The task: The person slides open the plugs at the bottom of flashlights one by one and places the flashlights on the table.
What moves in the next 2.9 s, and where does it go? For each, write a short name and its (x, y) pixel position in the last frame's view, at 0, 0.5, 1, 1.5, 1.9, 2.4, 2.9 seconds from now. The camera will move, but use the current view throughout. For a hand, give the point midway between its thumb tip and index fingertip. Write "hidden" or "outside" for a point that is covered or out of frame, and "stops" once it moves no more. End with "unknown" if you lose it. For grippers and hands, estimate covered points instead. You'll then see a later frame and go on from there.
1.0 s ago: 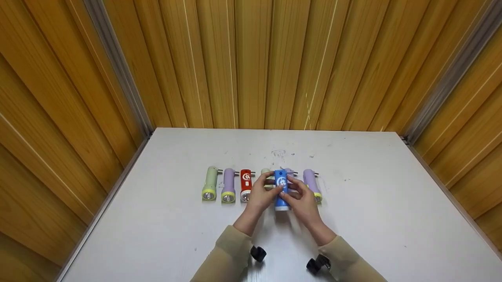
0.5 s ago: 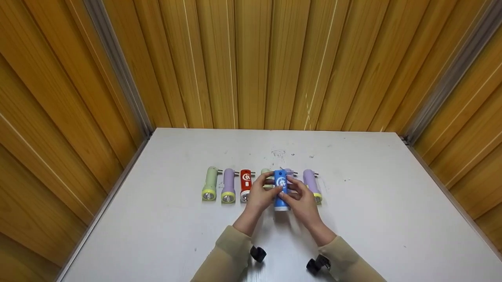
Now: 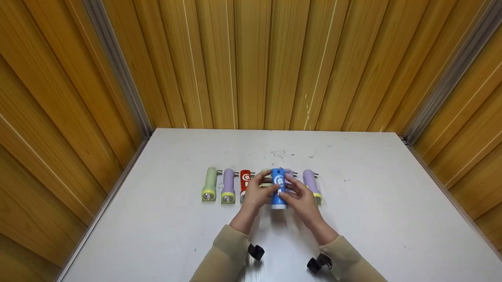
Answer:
blue flashlight: (278, 188) (274, 186) (275, 186) (279, 185) (290, 182) (302, 180) (314, 179)
left hand: (280, 180) (276, 177) (276, 178) (281, 176) (291, 174) (304, 171) (316, 170)
right hand: (286, 187) (284, 189) (284, 190) (288, 188) (297, 185) (311, 181) (324, 178)

